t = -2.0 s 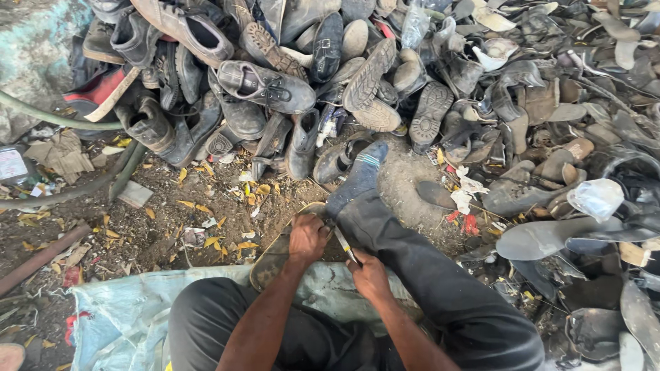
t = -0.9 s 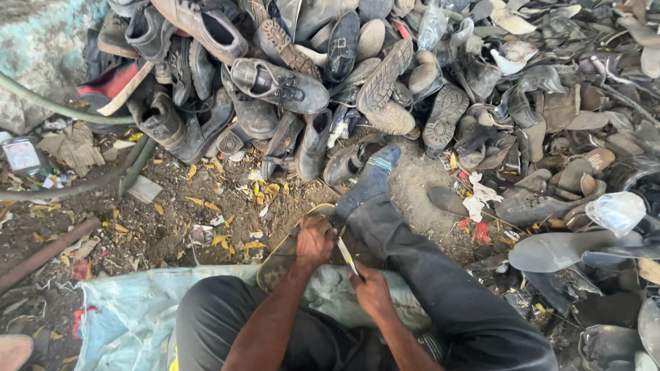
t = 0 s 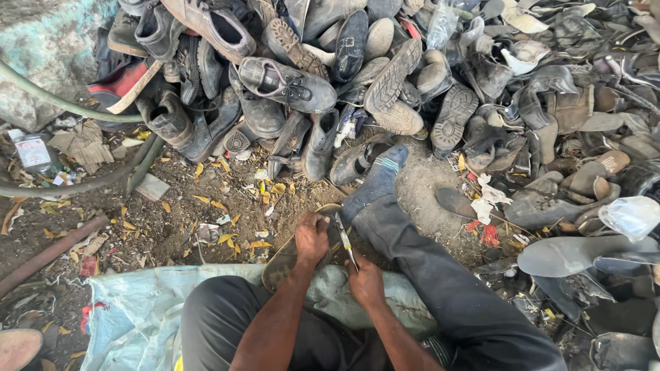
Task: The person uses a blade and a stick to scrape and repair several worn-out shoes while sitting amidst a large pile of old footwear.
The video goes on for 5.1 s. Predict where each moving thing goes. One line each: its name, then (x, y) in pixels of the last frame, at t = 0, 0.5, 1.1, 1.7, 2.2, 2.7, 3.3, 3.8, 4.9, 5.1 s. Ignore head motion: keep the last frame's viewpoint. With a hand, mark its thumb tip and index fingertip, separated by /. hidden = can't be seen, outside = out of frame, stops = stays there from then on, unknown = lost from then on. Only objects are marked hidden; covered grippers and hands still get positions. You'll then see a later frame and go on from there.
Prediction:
yellow-edged shoe sole: (292, 250) (291, 252) (290, 252) (307, 251) (309, 240) (310, 241) (308, 241) (311, 239) (306, 241) (306, 248)
knife with yellow and black handle: (349, 249) (349, 256) (348, 254) (351, 275) (346, 270) (327, 268) (318, 282) (311, 278) (306, 286) (300, 280)
left hand: (327, 220)/(323, 223) (327, 221)/(323, 222) (324, 220)/(320, 221) (283, 205)/(284, 204) (313, 243)/(310, 244) (312, 242)/(308, 243) (309, 241)/(305, 237) (309, 239)/(303, 233) (302, 237)/(302, 238) (297, 231)/(292, 233)
right hand: (348, 263)/(351, 247) (350, 269)/(351, 253) (351, 272)/(351, 258) (352, 291)/(353, 276) (347, 286)/(345, 274) (327, 284)/(322, 278) (317, 298)/(315, 286) (311, 299)/(313, 285) (304, 300)/(305, 289) (298, 291)/(297, 278)

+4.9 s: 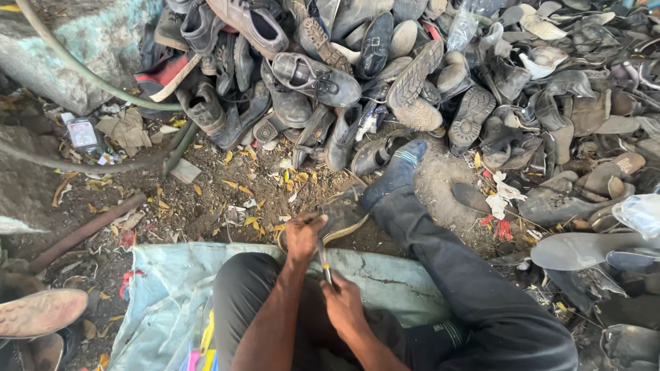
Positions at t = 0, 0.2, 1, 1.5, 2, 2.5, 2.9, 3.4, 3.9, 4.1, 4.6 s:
yellow-edged shoe sole: (328, 225) (328, 231) (328, 234) (324, 237) (327, 240) (328, 236) (330, 236) (329, 231) (327, 226) (323, 223) (328, 231)
knife with yellow and black handle: (326, 267) (321, 261) (356, 241) (344, 213) (342, 223) (331, 236) (330, 232) (323, 240) (318, 245) (311, 230) (338, 260)
dark gray insole piece: (335, 212) (335, 214) (323, 193) (323, 200) (320, 201) (316, 198) (315, 200) (309, 197) (282, 192) (272, 197) (243, 206)
left hand: (324, 221)/(324, 222) (319, 214)/(315, 217) (321, 204)/(305, 209) (316, 204)/(310, 203) (310, 204)/(311, 207) (310, 210)/(306, 204) (304, 205)/(304, 204) (305, 200)/(307, 200) (281, 188)/(284, 194) (274, 193)/(277, 205) (247, 197)/(245, 190)
right hand: (324, 279)/(325, 270) (319, 270)/(318, 259) (354, 251)/(354, 238) (344, 224)/(344, 212) (341, 232)/(341, 224) (336, 242)/(333, 234) (329, 243)/(328, 234) (323, 251)/(320, 244) (318, 256)/(319, 242) (312, 245)/(313, 235) (341, 282)/(343, 266)

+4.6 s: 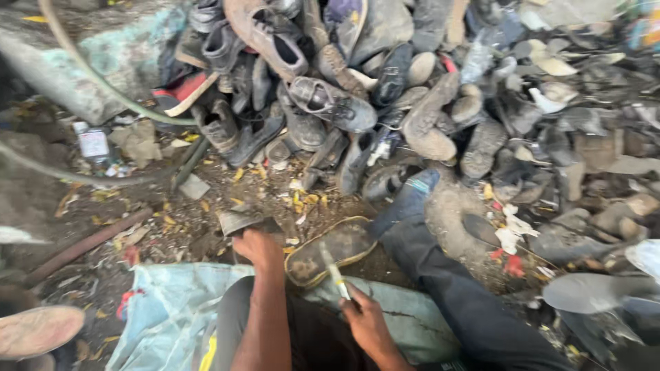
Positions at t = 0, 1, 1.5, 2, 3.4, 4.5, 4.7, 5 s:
yellow-edged shoe sole: (330, 250) (326, 235) (325, 238) (329, 233) (348, 226) (351, 237) (332, 228) (324, 223)
knife with yellow and black handle: (339, 281) (367, 284) (366, 280) (368, 237) (356, 187) (405, 228) (376, 305) (361, 307)
left hand: (250, 215)/(248, 208) (313, 239)/(287, 237) (312, 239)/(289, 242) (314, 233)/(305, 231) (357, 240)/(339, 239) (367, 205)/(347, 210) (339, 189)/(324, 194) (321, 190)/(307, 193)
right hand: (343, 304)/(344, 288) (369, 298)/(369, 284) (365, 296)/(369, 279) (365, 248)/(368, 235) (361, 204)/(351, 214) (386, 244)/(386, 244) (375, 318)/(384, 313) (342, 323)/(344, 302)

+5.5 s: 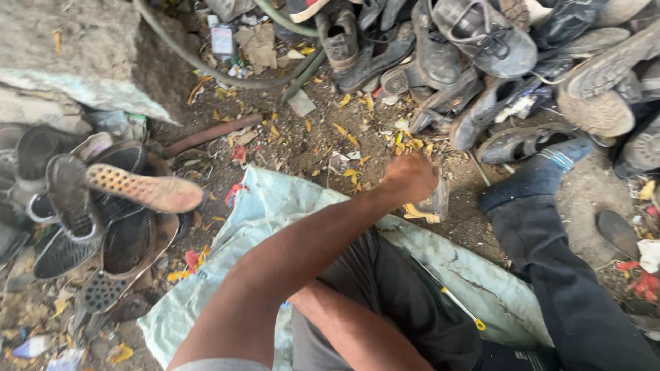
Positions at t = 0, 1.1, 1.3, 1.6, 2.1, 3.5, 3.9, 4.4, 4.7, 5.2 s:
yellow-edged shoe sole: (427, 198) (423, 208) (429, 208) (433, 218) (448, 209) (458, 193) (454, 191) stops
pink-handled knife: hidden (495, 306) (484, 295) (470, 301) (481, 311) (485, 211) (470, 241) (493, 213) (487, 213) (467, 239)
left hand: (433, 169)/(414, 169) (436, 187)/(415, 174) (437, 195)/(411, 177) (454, 199)/(431, 189) (468, 185)/(439, 177) (469, 173)/(459, 171) (453, 173)/(455, 168) (457, 171)/(449, 169) (456, 171)/(447, 167) (458, 173)/(452, 171)
right hand: (308, 287)/(308, 283) (514, 292)/(506, 292) (476, 294)/(473, 292) (469, 279)/(459, 267) (481, 280)/(473, 277) (476, 212)/(477, 203) (466, 260)/(468, 238) (479, 225)/(483, 201) (475, 228)/(480, 202) (460, 243)/(459, 227)

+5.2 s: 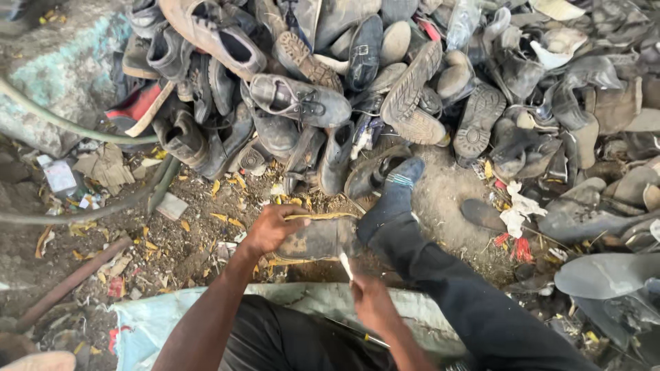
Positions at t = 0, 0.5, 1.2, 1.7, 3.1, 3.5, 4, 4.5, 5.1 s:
yellow-edged shoe sole: (315, 238) (312, 238) (320, 253) (320, 247) (337, 246) (335, 247) (337, 258) (336, 268) (331, 271)
knife with yellow and black handle: (368, 337) (368, 337) (368, 337) (368, 337) (368, 337) (368, 337) (368, 337) (378, 338) (389, 340)
pink-handled knife: (350, 272) (346, 300) hidden hidden (367, 284) (367, 301) (377, 304) (402, 335) (402, 335)
left hand: (311, 219)/(310, 215) (293, 231)/(292, 223) (313, 247)/(307, 237) (329, 238)/(312, 218) (307, 220)/(310, 242) (300, 223)/(307, 234) (315, 245)/(316, 221) (346, 291)/(341, 259) (330, 308)/(327, 273)
right hand: (350, 275)/(345, 259) (357, 289)/(361, 302) (336, 214)/(335, 209) (343, 224)/(346, 227) (376, 280)/(374, 279) (367, 287)/(367, 274) (386, 299)/(385, 281) (380, 341)/(379, 325) (401, 347)/(403, 327)

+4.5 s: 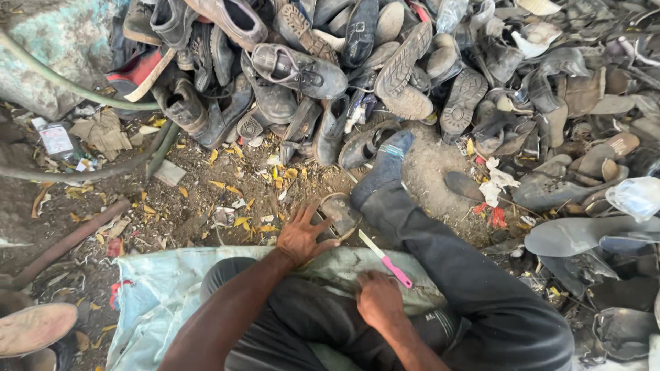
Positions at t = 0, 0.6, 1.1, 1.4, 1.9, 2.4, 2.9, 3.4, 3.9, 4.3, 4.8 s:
yellow-edged shoe sole: (327, 227) (323, 229) (311, 220) (331, 212) (330, 222) (332, 222) (332, 226) (331, 227) stops
knife with yellow and black handle: (363, 293) (371, 296) (377, 293) (399, 303) (378, 275) (360, 251) (362, 259) (357, 250) (357, 253) (355, 250) (350, 258)
left hand: (336, 246)/(332, 220) (321, 261)/(319, 231) (317, 252)/(309, 221) (341, 232)/(334, 203) (338, 232)/(335, 214) (336, 228)/(339, 223) stops
right hand: (364, 293)/(363, 279) (382, 299)/(383, 283) (388, 304)/(393, 285) (403, 319)/(410, 297) (378, 281)/(373, 282) (358, 266)/(363, 257) (359, 270)/(363, 250) (355, 261)/(359, 244) (356, 263)/(360, 249) (353, 262)/(361, 243) (352, 272)/(358, 252)

